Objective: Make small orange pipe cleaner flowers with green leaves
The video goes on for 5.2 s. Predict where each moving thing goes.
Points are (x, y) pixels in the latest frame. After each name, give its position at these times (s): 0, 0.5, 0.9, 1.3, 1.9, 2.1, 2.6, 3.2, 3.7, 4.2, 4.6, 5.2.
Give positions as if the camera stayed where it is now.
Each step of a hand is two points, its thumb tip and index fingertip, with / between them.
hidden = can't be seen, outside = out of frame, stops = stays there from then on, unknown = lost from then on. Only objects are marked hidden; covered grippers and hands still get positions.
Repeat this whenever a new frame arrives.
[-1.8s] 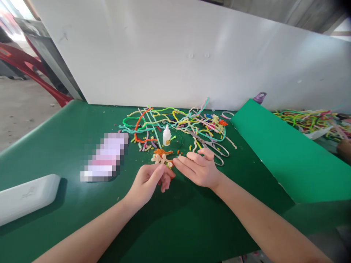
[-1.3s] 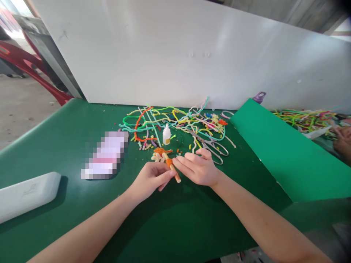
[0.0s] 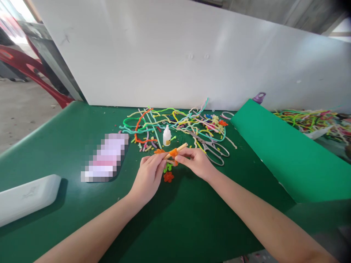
wooden stick: (173, 153) (177, 155) (176, 154) (176, 156) (137, 140) (135, 145) (136, 150) stops
coiled orange pipe cleaner: (174, 153) (177, 154) (180, 151) (181, 152) (193, 140) (193, 142) (173, 161) (170, 157) (170, 156) (170, 159) (169, 159) (170, 163)
left hand: (164, 162)/(169, 157) (167, 163)/(171, 160) (168, 163)/(171, 160) (168, 165)/(172, 161) (139, 147)/(138, 142) (139, 147)/(133, 140) (171, 166)/(167, 157) (163, 157)/(166, 152) (167, 162)/(167, 153) (165, 161)/(168, 159) stops
right hand: (175, 158)/(174, 160) (175, 158)/(174, 159) (177, 154)/(176, 155) (177, 154)/(176, 155) (191, 140)/(189, 140) (186, 144)/(185, 141) (171, 167)/(167, 155) (177, 156)/(177, 154) (181, 150)/(177, 149) (179, 153)/(179, 152) (175, 160)/(172, 158) (176, 163)/(171, 165)

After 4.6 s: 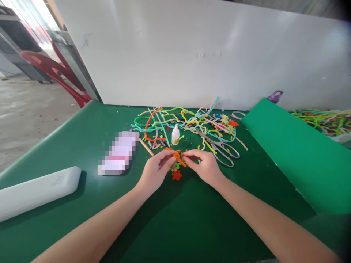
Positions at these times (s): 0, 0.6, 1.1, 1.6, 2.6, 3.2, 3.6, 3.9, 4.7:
coiled orange pipe cleaner: (178, 158) (179, 162) (180, 162) (181, 164) (179, 162) (179, 163) (180, 164) (180, 167) (177, 159)
left hand: (175, 158)/(177, 155) (176, 160)/(179, 157) (178, 161)/(179, 163) (179, 163)/(178, 169) (177, 160)/(179, 159) (178, 161)/(178, 159) (179, 162)/(180, 162) (180, 164)/(181, 163) (175, 157)/(174, 156)
right hand: (184, 159)/(181, 157) (185, 162)/(180, 163) (188, 163)/(181, 161) (187, 162)/(181, 166) (185, 160)/(181, 161) (185, 161)/(183, 163) (184, 161)/(180, 163) (182, 165)/(184, 161) (183, 159)/(182, 159)

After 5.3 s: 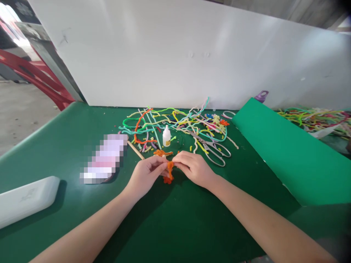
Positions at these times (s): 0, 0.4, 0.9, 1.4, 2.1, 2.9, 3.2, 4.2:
left hand: (168, 165)/(169, 164) (167, 164)/(169, 160) (167, 166)/(169, 163) (166, 164)/(168, 162) (170, 167)/(170, 162) (169, 166)/(169, 173) (170, 165)/(167, 170) (168, 162)/(166, 170)
right hand: (176, 164)/(171, 165) (177, 165)/(176, 167) (179, 165)/(179, 167) (176, 167)/(177, 169) (175, 165)/(174, 167) (172, 173)/(170, 165) (171, 174)/(171, 168) (174, 175)/(174, 170)

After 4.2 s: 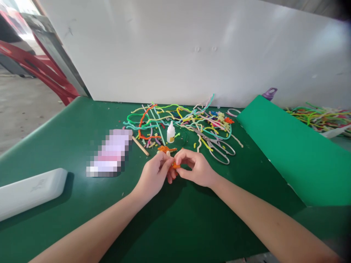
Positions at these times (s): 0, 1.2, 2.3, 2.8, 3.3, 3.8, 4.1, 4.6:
left hand: (174, 158)/(171, 166) (172, 157)/(172, 166) (174, 170)/(171, 179) (177, 168)/(173, 180) (177, 167)/(177, 179) (176, 164)/(178, 176) (174, 161)/(176, 172) (172, 162)/(170, 176)
right hand: (179, 171)/(180, 165) (177, 169)/(177, 165) (184, 174)/(185, 169) (184, 172)/(188, 168) (184, 169)/(179, 163) (184, 173)/(184, 166) (182, 173)/(182, 163) (181, 165)/(181, 159)

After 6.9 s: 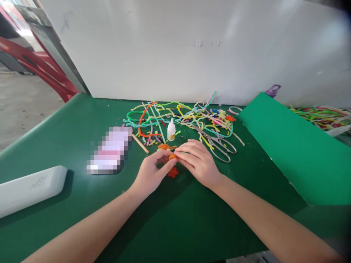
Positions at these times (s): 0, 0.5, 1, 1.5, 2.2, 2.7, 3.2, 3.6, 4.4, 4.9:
left hand: (176, 160)/(176, 158) (173, 158)/(175, 156) (171, 157)/(172, 151) (175, 158)/(175, 159) (164, 152)/(169, 150) (173, 155)/(174, 155) (170, 154)/(171, 148) (174, 155)/(174, 156) (174, 156)/(174, 151) (171, 157)/(173, 154)
right hand: (181, 160)/(173, 155) (181, 158)/(177, 158) (182, 154)/(179, 158) (185, 160)/(179, 158) (181, 158)/(180, 159) (182, 159)/(180, 159) (180, 155)/(178, 159) (185, 160)/(178, 156) (183, 158)/(178, 156) (181, 158)/(179, 160)

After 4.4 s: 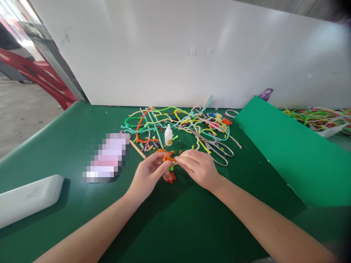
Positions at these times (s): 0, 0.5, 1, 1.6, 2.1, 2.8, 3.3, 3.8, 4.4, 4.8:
silver scissors: (214, 147) (214, 147) (214, 147) (214, 147) (214, 147) (212, 145) (228, 128) (218, 132) (183, 161) (183, 164)
left hand: (171, 162)/(171, 157) (168, 162)/(170, 160) (173, 165)/(168, 155) (169, 162)/(171, 160) (171, 166)/(172, 162) (168, 160)/(167, 155) (168, 158)/(167, 153) (167, 157)/(165, 152) (166, 158)/(167, 155) (169, 161)/(169, 158)
right hand: (180, 164)/(174, 161) (178, 164)/(176, 166) (176, 165)/(175, 166) (178, 164)/(176, 166) (178, 162)/(181, 164) (212, 149)/(217, 149) (222, 139)/(223, 139) (204, 144)/(210, 132) (185, 189)/(189, 157) (184, 194)/(186, 162)

